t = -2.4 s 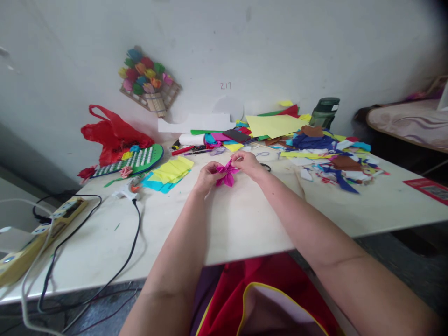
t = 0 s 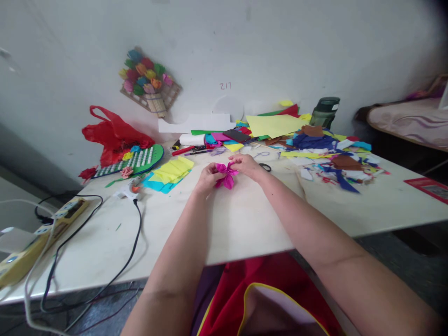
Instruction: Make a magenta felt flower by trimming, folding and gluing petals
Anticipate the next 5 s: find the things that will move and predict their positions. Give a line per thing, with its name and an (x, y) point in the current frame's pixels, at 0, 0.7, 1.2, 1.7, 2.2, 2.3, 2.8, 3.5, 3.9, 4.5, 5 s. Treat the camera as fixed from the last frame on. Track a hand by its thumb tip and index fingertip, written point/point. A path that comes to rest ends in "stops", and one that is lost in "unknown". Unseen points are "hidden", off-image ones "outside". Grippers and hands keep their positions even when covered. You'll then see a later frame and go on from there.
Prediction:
left hand: (227, 174)/(222, 170) (228, 174)/(222, 169) (220, 163)/(223, 167) (222, 163)/(222, 168) (222, 165)/(220, 170) (221, 164)/(220, 169) (222, 164)/(220, 169) (226, 170)/(222, 164) (230, 173)/(222, 166) (230, 176)/(226, 171) (227, 174)/(225, 169)
right hand: (231, 167)/(231, 169) (230, 169)/(230, 171) (230, 166)/(227, 169) (226, 166)/(226, 170) (224, 166)/(220, 169) (225, 166)/(220, 170) (224, 168)/(220, 171) (229, 164)/(228, 166) (229, 166)/(232, 170) (229, 168)/(231, 172) (227, 168)/(225, 172)

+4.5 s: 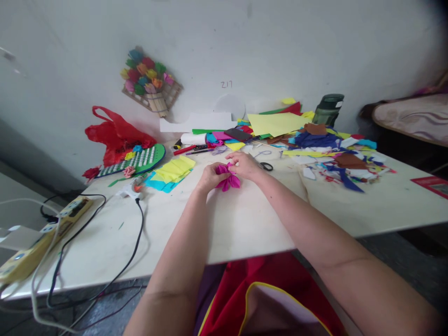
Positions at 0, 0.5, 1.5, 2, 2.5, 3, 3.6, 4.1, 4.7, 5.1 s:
right hand: (230, 167)/(233, 171) (228, 168)/(227, 171) (227, 169)/(224, 173) (230, 169)/(230, 173) (230, 170)/(229, 173) (228, 168)/(225, 173) (232, 162)/(229, 161) (233, 169)/(235, 171) (234, 169)/(237, 170) (233, 170)/(230, 170)

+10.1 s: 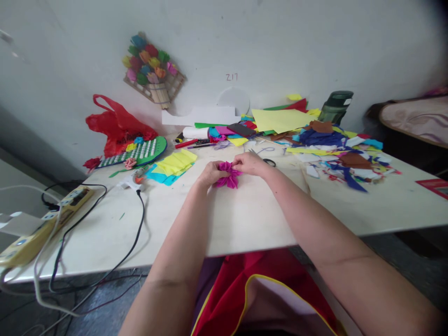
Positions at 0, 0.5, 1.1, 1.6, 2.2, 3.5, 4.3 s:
left hand: (231, 175)/(229, 172) (229, 175)/(229, 171) (232, 173)/(229, 170) (230, 171)/(226, 168) (232, 171)/(228, 167) (232, 165)/(226, 163) (229, 164)/(220, 161)
right hand: (234, 167)/(233, 168) (235, 167)/(234, 170) (234, 167)/(232, 168) (231, 167)/(229, 168) (231, 165)/(230, 166) (237, 157)/(232, 157) (237, 157)/(237, 154)

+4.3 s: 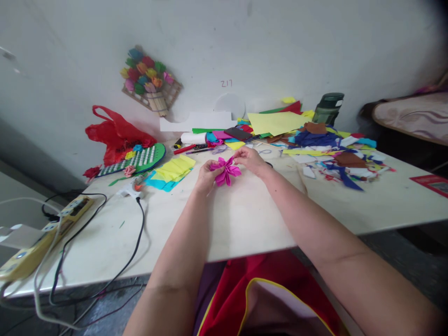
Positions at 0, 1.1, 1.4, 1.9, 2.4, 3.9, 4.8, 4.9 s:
left hand: (226, 168)/(218, 165) (219, 162)/(210, 155) (220, 163)/(212, 156) (227, 168)/(224, 161) (232, 173)/(230, 168) (227, 169)/(217, 158) stops
right hand: (234, 161)/(234, 158) (230, 171)/(226, 160) (229, 165)/(227, 160) (233, 161)/(228, 153) (235, 166)/(225, 158) (235, 158)/(235, 161) (234, 158)/(238, 162) (234, 158)/(239, 162)

